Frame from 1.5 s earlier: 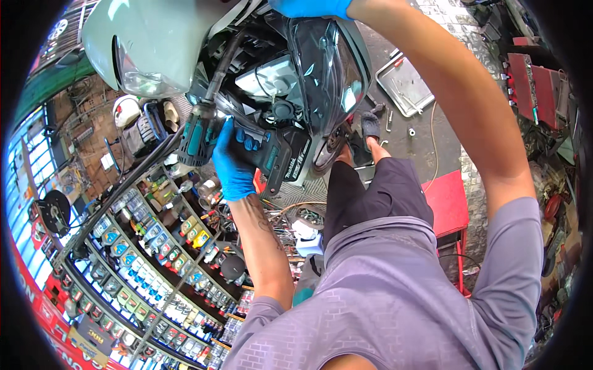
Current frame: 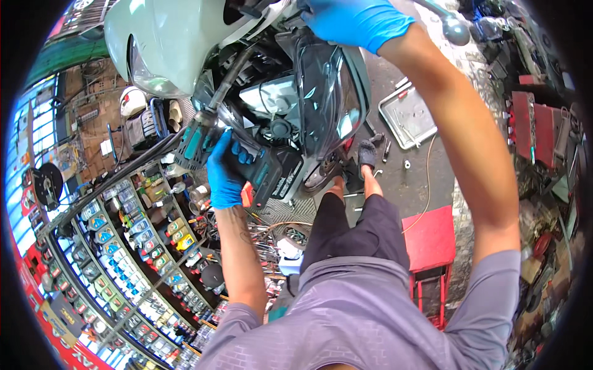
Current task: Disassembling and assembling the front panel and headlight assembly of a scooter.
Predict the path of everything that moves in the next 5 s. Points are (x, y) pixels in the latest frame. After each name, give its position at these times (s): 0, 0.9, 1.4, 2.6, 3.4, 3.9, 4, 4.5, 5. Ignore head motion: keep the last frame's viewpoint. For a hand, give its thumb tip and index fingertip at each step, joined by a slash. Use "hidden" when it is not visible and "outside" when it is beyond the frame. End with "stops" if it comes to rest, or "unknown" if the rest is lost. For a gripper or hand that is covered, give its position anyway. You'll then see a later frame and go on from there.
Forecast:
teal and black cordless impact wrench: (215, 150) (226, 148) (231, 142) (227, 147) stops
steel L-shaped socket wrench: hidden hidden (311, 17) (295, 19) (306, 14) (308, 15) (298, 20) (299, 20) hidden
left hand: (227, 134)/(234, 132) (235, 133)/(241, 134) (242, 129)/(245, 132) (244, 132)/(246, 138) stops
right hand: (310, 12)/(304, 6) (299, 26)/(299, 18) (318, 24)/(332, 13) (298, 17)/(314, 5) (321, 8)/outside (325, 12)/(328, 4) (309, 13)/(321, 4) (308, 14)/(312, 5) (305, 15)/(311, 7)

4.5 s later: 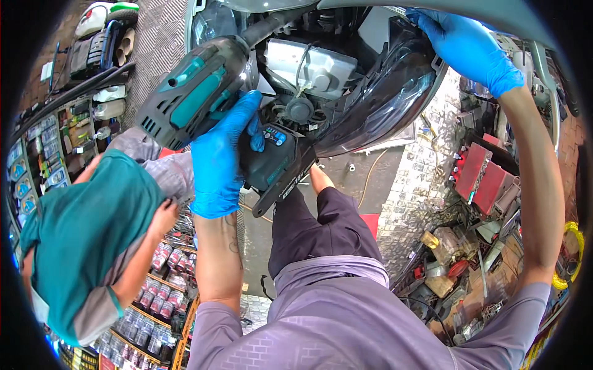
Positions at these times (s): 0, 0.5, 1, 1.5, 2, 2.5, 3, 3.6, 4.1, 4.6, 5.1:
right hand: (422, 17)/(421, 9) (420, 16)/(417, 10) (420, 17)/(415, 12) (421, 18)/(415, 10) (423, 19)/(415, 11) (423, 20)/(416, 14) (422, 19)/(419, 14) (422, 19)/(421, 16) (421, 17)/(426, 21) (419, 16)/(423, 19) (416, 14)/(419, 15)

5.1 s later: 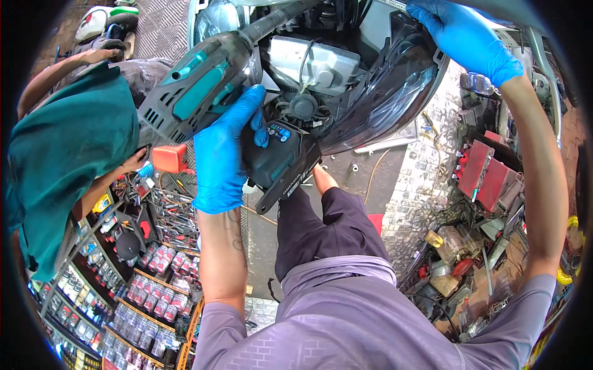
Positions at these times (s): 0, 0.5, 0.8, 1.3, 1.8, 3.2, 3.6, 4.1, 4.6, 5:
teal and black cordless impact wrench: (217, 104) (217, 154) (192, 250) (241, 206) (229, 177) (237, 184) stops
steel L-shaped socket wrench: hidden (400, 9) hidden hidden hidden hidden hidden hidden (429, 22) (528, 161)
left hand: (257, 94)/(254, 105) (251, 136)/(253, 142) (209, 237)/(211, 236) (247, 208)/(243, 199) (242, 182)/(239, 178) outside outside (268, 25)/(273, 16) (275, 10)/(280, 2) (276, 12)/(282, 1)
right hand: (417, 10)/(420, 11) (414, 12)/(414, 5) (443, 15)/(440, 10) unknown

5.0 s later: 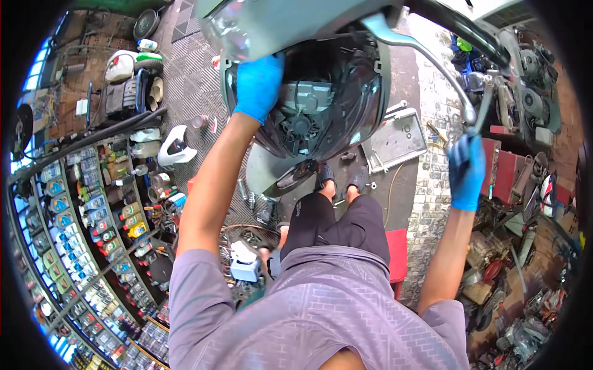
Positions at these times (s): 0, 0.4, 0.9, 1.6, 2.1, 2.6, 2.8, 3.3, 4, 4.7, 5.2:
long dark socket extension: hidden hidden hidden hidden (381, 179) (313, 209) (326, 201) (305, 181) (276, 154) stops
steel L-shaped socket wrench: (482, 116) (496, 54) (484, 40) (419, 134) (406, 163) (364, 201) (369, 209) (392, 219) (390, 206) (383, 189) (392, 189)
scooter front wheel with grey fender: (273, 171) (273, 171) (273, 171) (273, 171) (273, 171) (273, 171) (273, 171) (273, 171) (292, 179) (342, 181) (346, 181)
scooter handlebar with grey cowl and headlight: (283, 20) (283, 20) (283, 20) (283, 20) (283, 20) (283, 20) (283, 20) outside outside outside hidden
left hand: (271, 64)/(273, 56) (261, 74)/(261, 56) (258, 93)/(248, 86) (301, 158)/(300, 167) (340, 203)/(336, 199) (309, 212)/(307, 209) (327, 204)/(324, 202) (322, 198)/(317, 192) (293, 205)/(289, 200) (354, 207)/(342, 193) (358, 202)/(346, 186)
right hand: (474, 128)/(461, 116) (470, 25)/(459, 19) (457, 41)/(455, 18) (420, 148)/(413, 143) (406, 178)/(402, 181) (366, 207)/(367, 213) (371, 219)/(372, 220) (387, 221)/(389, 226) (383, 206)/(383, 219) (376, 190)/(371, 194) (384, 186)/(382, 191)

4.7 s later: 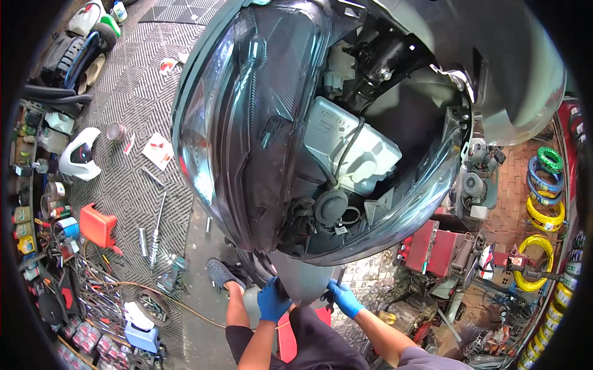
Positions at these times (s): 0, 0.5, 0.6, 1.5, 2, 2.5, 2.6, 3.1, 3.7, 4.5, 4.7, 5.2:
steel L-shaped socket wrench: (338, 280) (346, 280) (347, 282) (334, 301) (331, 304) (322, 304) (314, 307) (251, 323) (289, 311) (312, 314) (309, 312) (315, 305)
scooter front wheel with grey fender: (302, 276) (308, 278) (307, 276) (307, 282) (306, 283) (288, 286) (275, 284) (223, 274) (173, 260) (179, 256) (181, 255) (186, 252)
scooter handlebar with grey cowl and headlight: (496, 60) (511, 56) (520, 60) (544, 89) (542, 94) (536, 88) (533, 88) (522, 80) hidden hidden hidden hidden
left hand: (293, 296)/(278, 279) (300, 292)/(284, 272) (302, 292)/(287, 270) (296, 293)/(292, 278) (297, 291)/(297, 277) (271, 301)/(274, 284) (261, 302)/(266, 284) (200, 283)/(205, 278) (163, 260)/(169, 255) (187, 263)/(178, 256) (181, 263)/(175, 259) (188, 260)/(179, 257)
right hand: (330, 282)/(321, 286) (338, 277)/(331, 281) (339, 279)/(333, 284) (337, 284)/(332, 288) (336, 284)/(330, 288) (314, 306)/(306, 307) (303, 312)/(296, 312) (243, 329)/(235, 325) (286, 319)/(278, 317) (310, 321)/(304, 324) (309, 321)/(303, 323) (316, 314)/(309, 316)

